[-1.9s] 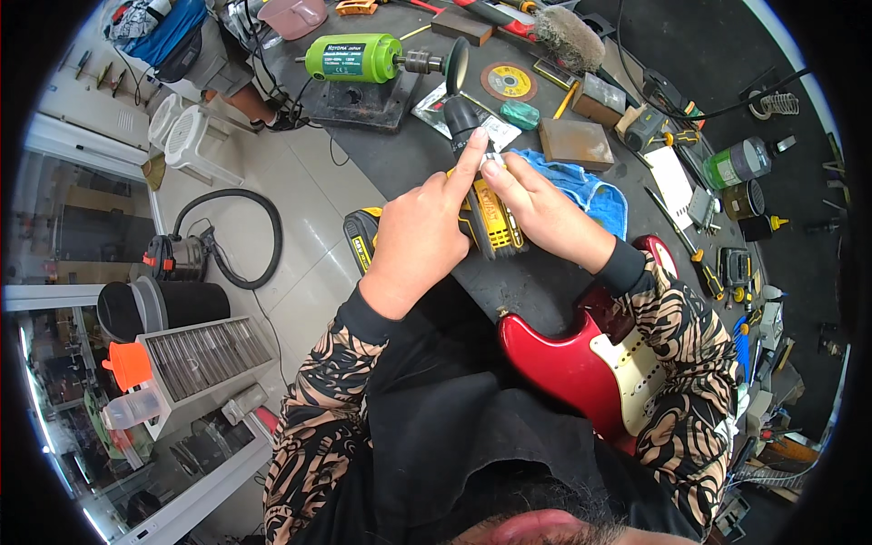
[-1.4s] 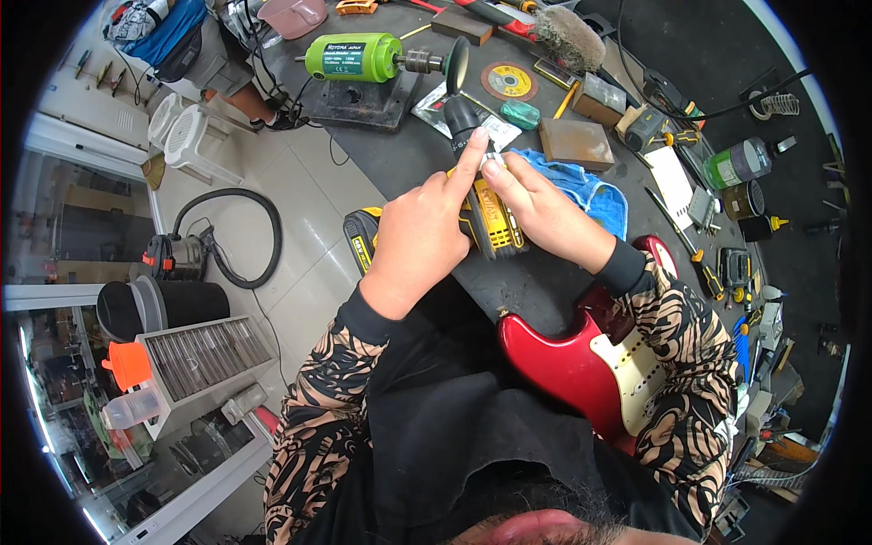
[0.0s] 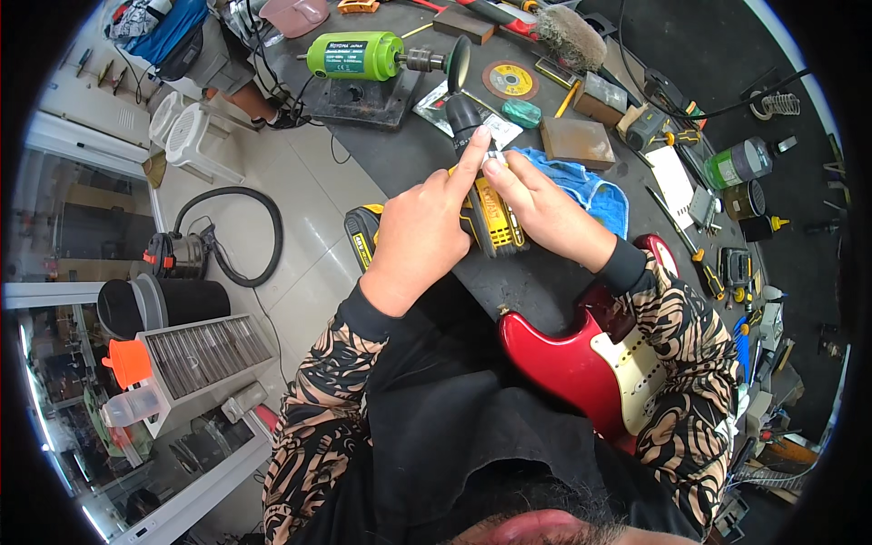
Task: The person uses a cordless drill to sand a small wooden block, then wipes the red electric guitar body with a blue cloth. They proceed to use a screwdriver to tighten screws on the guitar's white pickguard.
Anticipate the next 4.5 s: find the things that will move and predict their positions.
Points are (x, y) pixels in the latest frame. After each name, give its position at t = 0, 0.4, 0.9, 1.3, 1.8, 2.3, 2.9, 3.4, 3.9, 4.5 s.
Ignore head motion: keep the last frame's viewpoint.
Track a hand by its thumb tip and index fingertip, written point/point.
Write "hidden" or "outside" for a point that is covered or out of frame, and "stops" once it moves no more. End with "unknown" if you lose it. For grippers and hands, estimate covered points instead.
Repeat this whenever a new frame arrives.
yellow and black cordless drill: (486, 199) (486, 199) (485, 200) (482, 203) (249, 309) (205, 365) (219, 359) (314, 313) (360, 304) (360, 300)
blue cloth: (586, 189) (586, 189) (586, 189) (586, 189) (586, 189) (586, 189) (586, 189) (513, 212) (485, 272) (479, 271)
left hand: (453, 214)/(485, 132) (452, 215)/(484, 132) (450, 216)/(482, 131) (444, 220)/(476, 137) (293, 317)/(206, 275) (206, 390)/(213, 347) (220, 384)/(236, 349) (312, 348)/(347, 309) (364, 335)/(394, 305) (359, 329)/(398, 296)
right hand: (489, 169)/(493, 185) (489, 168)/(490, 182) (488, 166)/(488, 182) (481, 175)/(485, 183) (337, 134)/(337, 123) (354, 109)/(353, 106) (361, 265)/(358, 255) (528, 231)/(537, 215) (499, 279)/(495, 253) (486, 284)/(498, 274)

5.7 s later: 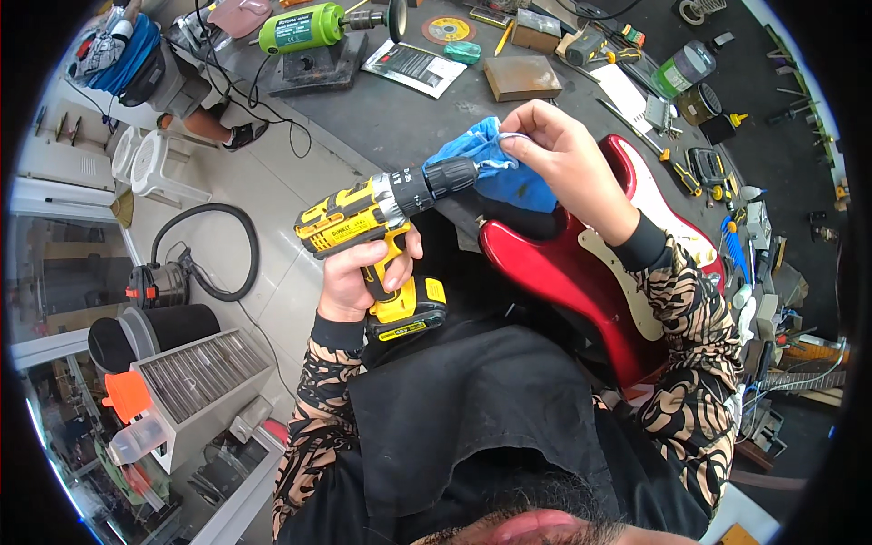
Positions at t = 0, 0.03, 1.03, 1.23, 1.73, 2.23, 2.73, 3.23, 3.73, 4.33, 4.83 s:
yellow and black cordless drill: (365, 222) (366, 222) (375, 226) (377, 226) (373, 229) (370, 222) (338, 208) (521, 261) (504, 307) (458, 311) (521, 139)
blue cloth: (496, 163) (496, 164) (474, 155) (474, 154) (472, 155) (475, 158) (513, 121) (568, 118) stops
left hand: (375, 249)/(406, 210) (375, 249)/(406, 211) (389, 254)/(413, 217) (391, 256)/(415, 223) (389, 260)/(412, 227) (372, 250)/(410, 214) (340, 241)/(381, 204) (520, 277)/(513, 224) (495, 296)/(475, 249) (440, 349)/(480, 267) (507, 172)/(521, 120)
right hand: (504, 145)/(502, 136) (503, 145)/(501, 136) (505, 177)/(505, 165) (503, 181)/(508, 168) (506, 183)/(506, 170) (492, 180)/(498, 175) (562, 105)/(545, 77) (628, 176)/(576, 167) (584, 194)/(570, 232) (522, 262)/(500, 264) (715, 273)/(699, 293)

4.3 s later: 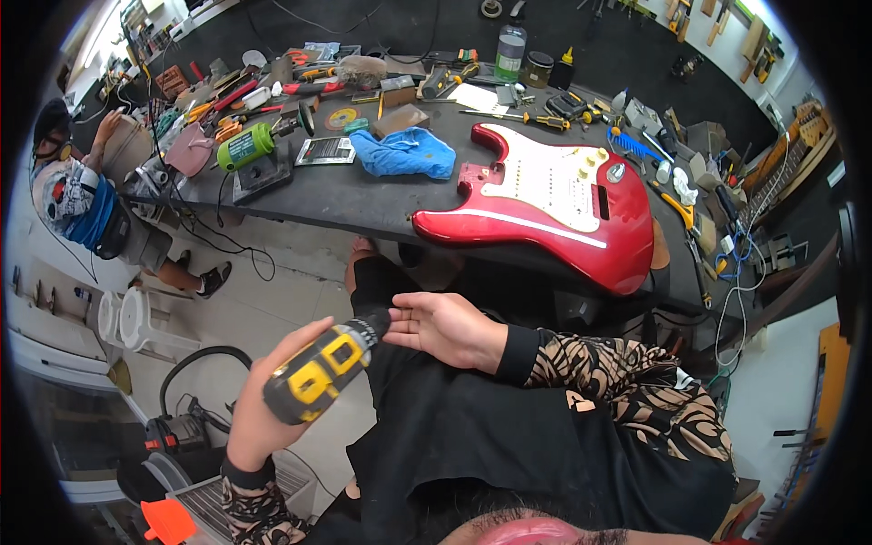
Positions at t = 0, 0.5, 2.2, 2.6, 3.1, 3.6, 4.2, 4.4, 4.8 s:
yellow and black cordless drill: (327, 365) (310, 215) (327, 208) (352, 194) (383, 176) stops
blue cloth: (405, 153) (405, 153) (430, 90) (602, 122) (574, 146) (569, 148) (604, 138) (567, 144) (564, 147)
left hand: (336, 399)/(329, 325) (329, 241)/(314, 198) (336, 234)/(317, 171) (336, 208)/(361, 152) (364, 187)/(403, 144) (519, 246)/(541, 205) stops
right hand: (410, 298)/(394, 309) (596, 197)/(596, 227) (431, 86)/(416, 70) (613, 124)/(605, 115) (584, 193)/(577, 173) (586, 199)/(575, 173) (632, 135)/(614, 137) (593, 182)/(587, 171) (579, 193)/(571, 178)

